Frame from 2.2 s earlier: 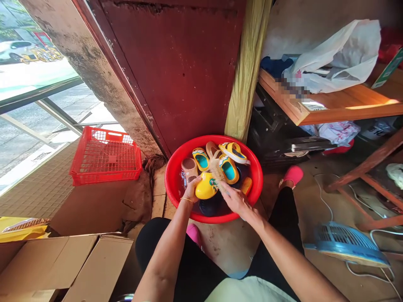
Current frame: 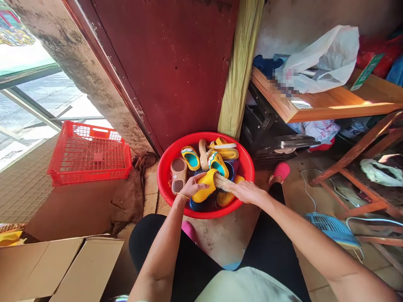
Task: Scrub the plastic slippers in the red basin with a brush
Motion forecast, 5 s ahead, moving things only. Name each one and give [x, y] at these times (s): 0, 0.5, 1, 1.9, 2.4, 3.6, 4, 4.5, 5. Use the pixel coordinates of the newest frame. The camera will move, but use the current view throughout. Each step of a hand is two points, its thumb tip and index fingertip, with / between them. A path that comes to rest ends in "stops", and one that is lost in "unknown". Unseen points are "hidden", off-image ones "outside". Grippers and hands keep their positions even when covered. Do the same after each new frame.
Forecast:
scrub brush with blue handle: [227, 185] [226, 184] [225, 183] [223, 181] [206, 188] [218, 184] [215, 196] [231, 181] [236, 175]
yellow slipper with green emblem: [205, 186] [207, 187] [207, 187] [205, 175] [194, 173] [203, 177] [192, 166] [189, 168] [212, 159]
left hand: [210, 187]/[209, 174] [210, 191]/[210, 176] [209, 190]/[209, 177] [191, 168]/[196, 167] [184, 165]/[194, 163] [195, 165]/[201, 165] [195, 164]/[187, 156] [186, 163]/[185, 159] [203, 145]/[201, 146]

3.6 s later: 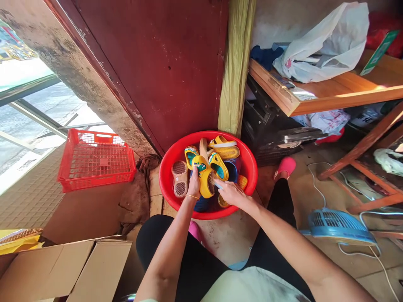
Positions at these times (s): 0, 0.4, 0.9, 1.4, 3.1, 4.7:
scrub brush with blue handle: [219, 183] [217, 195] [232, 180] [237, 173] [234, 178] [219, 167]
yellow slipper with green emblem: [204, 176] [191, 167] [189, 169] [215, 156] stops
beige sandal: [179, 179] [179, 179] [179, 179] [179, 179] [184, 163] [207, 179]
left hand: [194, 165]/[201, 165] [193, 164]/[186, 157] [184, 164]/[184, 160] [201, 144]/[200, 145] [187, 169]/[177, 161] [203, 183]/[209, 174]
right hand: [220, 191]/[213, 181] [237, 208]/[226, 202] [239, 197]/[236, 184] [242, 191]/[240, 179] [251, 212]/[242, 201] [230, 178]/[223, 175]

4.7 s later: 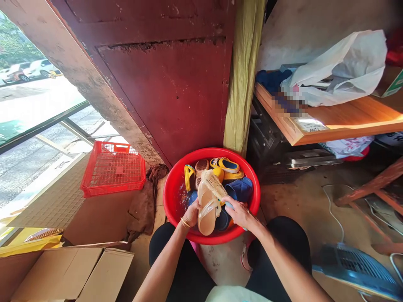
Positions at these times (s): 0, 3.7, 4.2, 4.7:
scrub brush with blue handle: [220, 191] [221, 205] [236, 197] [209, 203]
beige sandal: [207, 204] [232, 171] stops
blue slide slipper: [193, 199] [194, 202] [207, 188] [198, 181]
left hand: [203, 208]/[210, 196] [198, 204]/[193, 204] [209, 202]/[204, 195] [199, 202]/[193, 187]
right hand: [230, 205]/[223, 200] [233, 218]/[227, 208] [242, 214]/[242, 201] [214, 210]/[211, 203]

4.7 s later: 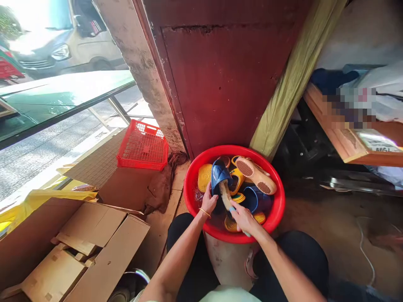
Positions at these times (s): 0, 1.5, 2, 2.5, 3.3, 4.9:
scrub brush with blue handle: [228, 200] [222, 182] [229, 214] [223, 207] [277, 208] [267, 209]
blue slide slipper: [220, 176] [217, 184] [214, 183] [214, 186] [227, 171] [227, 171]
yellow and teal child's slipper: [238, 198] [238, 198] [238, 198] [238, 198] [238, 198] [217, 195]
left hand: [218, 196]/[214, 181] [214, 196]/[214, 190] [212, 197]/[208, 193] [212, 198]/[209, 195] [240, 188]/[239, 186] [217, 197]/[213, 193]
right hand: [232, 208]/[229, 201] [228, 196]/[225, 184] [237, 226]/[232, 215] [231, 220]/[225, 212] [278, 221]/[277, 210] [265, 219]/[266, 209]

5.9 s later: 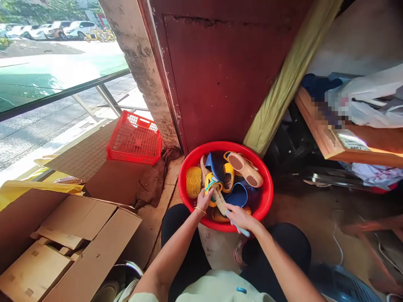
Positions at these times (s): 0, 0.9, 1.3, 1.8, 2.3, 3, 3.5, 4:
scrub brush with blue handle: [225, 209] [231, 181] [236, 192] [219, 202] [260, 199] [266, 203] stops
blue slide slipper: [237, 195] [237, 195] [237, 195] [237, 195] [237, 195] [238, 201] [247, 198] [236, 168]
yellow and teal child's slipper: [212, 184] [206, 181] [207, 183] [212, 184] [231, 163] [225, 179] stops
right hand: [226, 214]/[221, 205] [234, 197]/[233, 184] [240, 208]/[237, 195] [222, 209]/[217, 196] [262, 212]/[259, 201] [267, 210]/[261, 204] [267, 211]/[262, 204] [268, 213]/[263, 205]

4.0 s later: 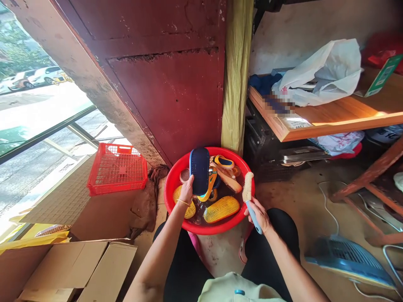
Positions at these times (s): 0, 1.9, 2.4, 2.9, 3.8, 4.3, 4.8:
scrub brush with blue handle: [249, 196] [246, 196] [211, 194] [216, 208] [202, 204] [202, 204] [243, 185]
blue slide slipper: [200, 171] [217, 176] stops
yellow and teal child's slipper: [184, 202] [186, 204] [178, 198] [179, 195] [179, 189] [187, 191] [202, 170]
left hand: [194, 175]/[200, 178] [188, 198]/[186, 190] [182, 198]/[180, 187] [179, 190]/[187, 187] [180, 184]/[191, 182] [187, 184]/[189, 180] [196, 171]/[193, 168]
right hand: [250, 203]/[247, 197] [243, 202]/[247, 196] [221, 207]/[214, 195] [223, 215]/[217, 206] [214, 220]/[209, 207] [209, 219]/[202, 209] [244, 195]/[245, 186]

